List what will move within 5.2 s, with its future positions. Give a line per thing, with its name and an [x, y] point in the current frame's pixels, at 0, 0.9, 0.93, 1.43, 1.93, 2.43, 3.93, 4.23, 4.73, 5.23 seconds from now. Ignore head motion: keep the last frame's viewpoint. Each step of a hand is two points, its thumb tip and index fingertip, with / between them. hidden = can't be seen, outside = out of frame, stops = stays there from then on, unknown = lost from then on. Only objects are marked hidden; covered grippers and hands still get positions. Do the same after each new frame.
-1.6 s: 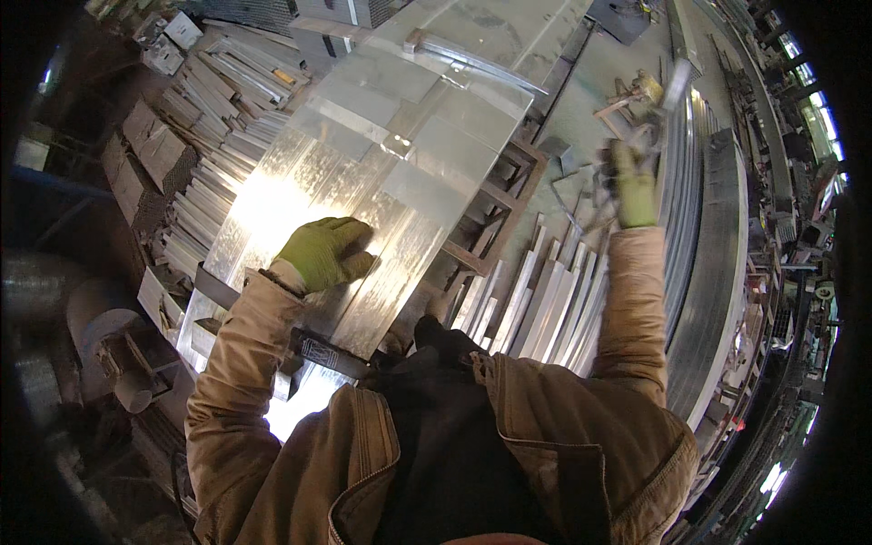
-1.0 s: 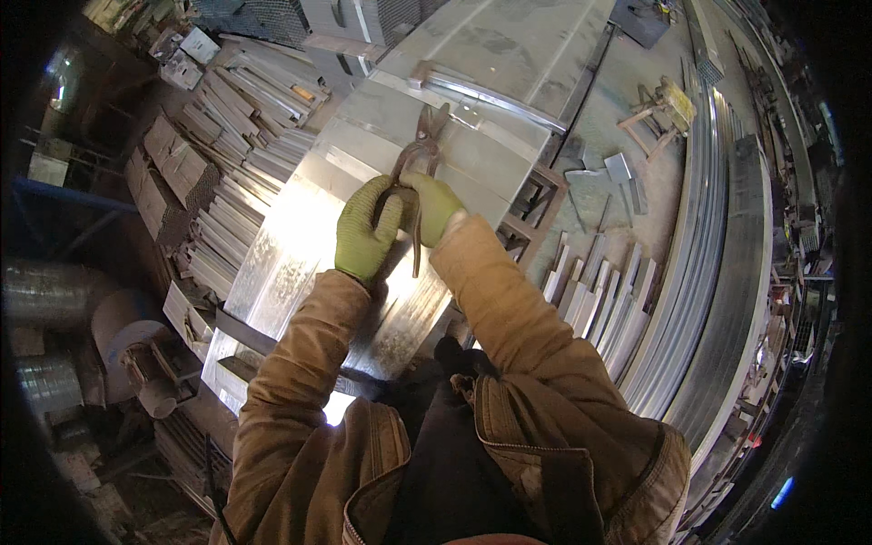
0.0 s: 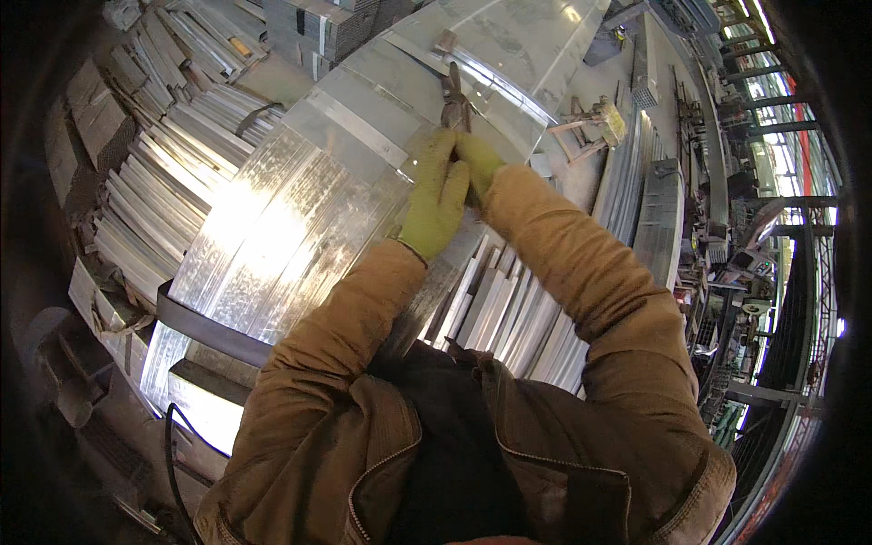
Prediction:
large metal tin snips: [455, 112] [450, 105] [452, 108] [568, 126] [546, 131] [579, 206] [577, 171] [557, 176] [552, 188] [553, 173]
steel strap with a crimped seal: [480, 119] [480, 119] [480, 119] [480, 119] [496, 120] [534, 180] [516, 135] [501, 145] [513, 211] [514, 202]
galvanized sheet metal piece: [377, 84] [377, 84] [377, 84] [377, 84] [352, 59] [291, 47] hidden hidden hidden hidden
square galvanized sheet metal piece: [496, 153] [496, 153] [496, 153] [496, 153] [496, 153] [531, 196] [543, 174] stops
left hand: [458, 164]/[453, 136] [399, 138]/[401, 119] [397, 137]/[400, 119] [399, 115]/[382, 91] [319, 21]/[312, 26] outside/[258, 2] [479, 185]/[478, 159] stops
right hand: [427, 145]/[422, 148] [424, 131]/[417, 144] [424, 137]/[418, 151] [538, 147]/[540, 140] [519, 159]/[522, 145] [541, 223]/[541, 219] [548, 175]/[542, 167] [522, 190]/[527, 180] [535, 202]/[539, 200] [543, 179]/[543, 183]

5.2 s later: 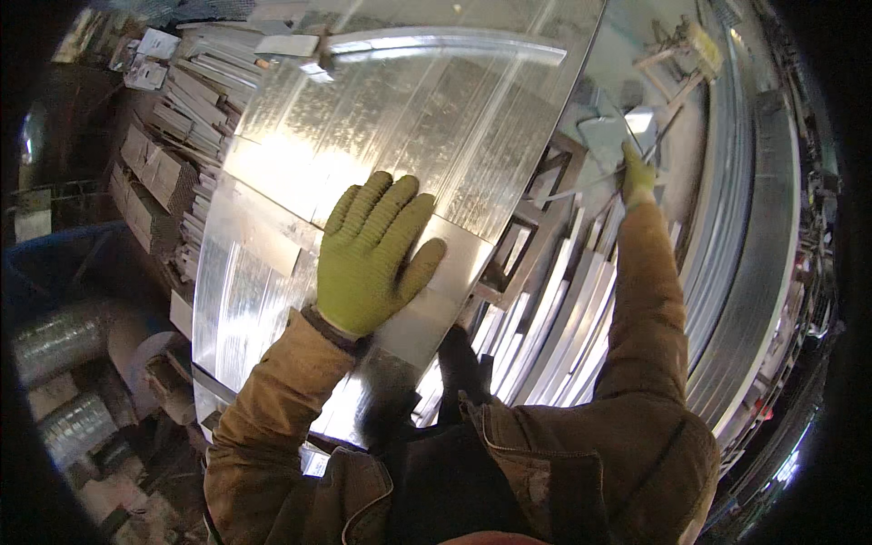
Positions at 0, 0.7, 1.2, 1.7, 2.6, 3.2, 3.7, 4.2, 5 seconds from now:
large metal tin snips: [632, 139] [366, 151] [356, 168] stops
hammer with a square steel handle: [436, 41] [436, 41] outside [247, 475] [307, 458] [300, 454] [303, 463] [299, 440] [357, 416]
steel strap with a crimped seal: [589, 184] [585, 168] [581, 151] stops
left hand: [440, 241]/[432, 201] [255, 420]/[233, 396] [285, 455]/[274, 446] [264, 508]/[249, 481] [310, 467]/[318, 455] [297, 460]/[311, 449] [287, 460]/[300, 452] [300, 448]/[321, 444] [350, 420]/[370, 416]
right hand: [622, 147]/[626, 150] [414, 144]/[426, 90] [439, 19]/[444, 2] [273, 490]/[255, 476] [271, 390]/[255, 371] [270, 394]/[253, 376] [273, 391]/[252, 374] [269, 397]/[253, 376] [279, 384]/[265, 364]

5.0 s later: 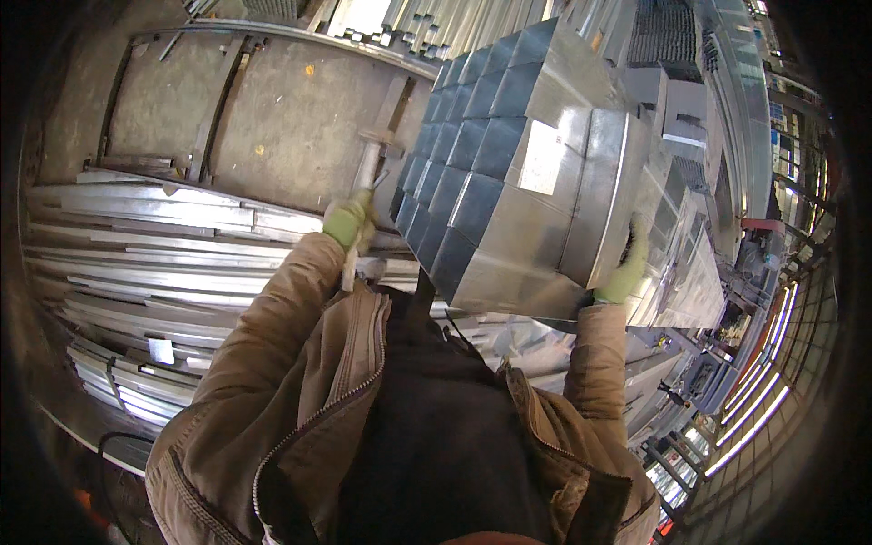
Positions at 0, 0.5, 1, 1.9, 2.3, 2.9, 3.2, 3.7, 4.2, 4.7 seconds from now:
large metal tin snips: [668, 266] [668, 266] [668, 266] [668, 266] [668, 266] [661, 241] [670, 294] [660, 265] [667, 251] [658, 240]
hammer with a square steel handle: [362, 195] [376, 224] [373, 226] [329, 200] [290, 149] [624, 223] [626, 228] hidden hidden hidden
left hand: [367, 191]/[376, 215] [354, 199]/[368, 220] [379, 225]/[378, 247] [334, 199]/[350, 222] [300, 158]/[302, 184] [609, 223]/[617, 205] [625, 239]/[635, 204] [652, 301]/[660, 266] [672, 271]/[677, 258] [650, 252]/[665, 225]
right hand: [625, 231]/[633, 216] [617, 230]/[637, 212] [621, 225]/[640, 206] [621, 224]/[635, 207] [639, 266]/[653, 255] [655, 277]/[662, 269] [662, 299]/[657, 290] [655, 264]/[655, 253] [661, 247]/[660, 235] [653, 245]/[650, 236]

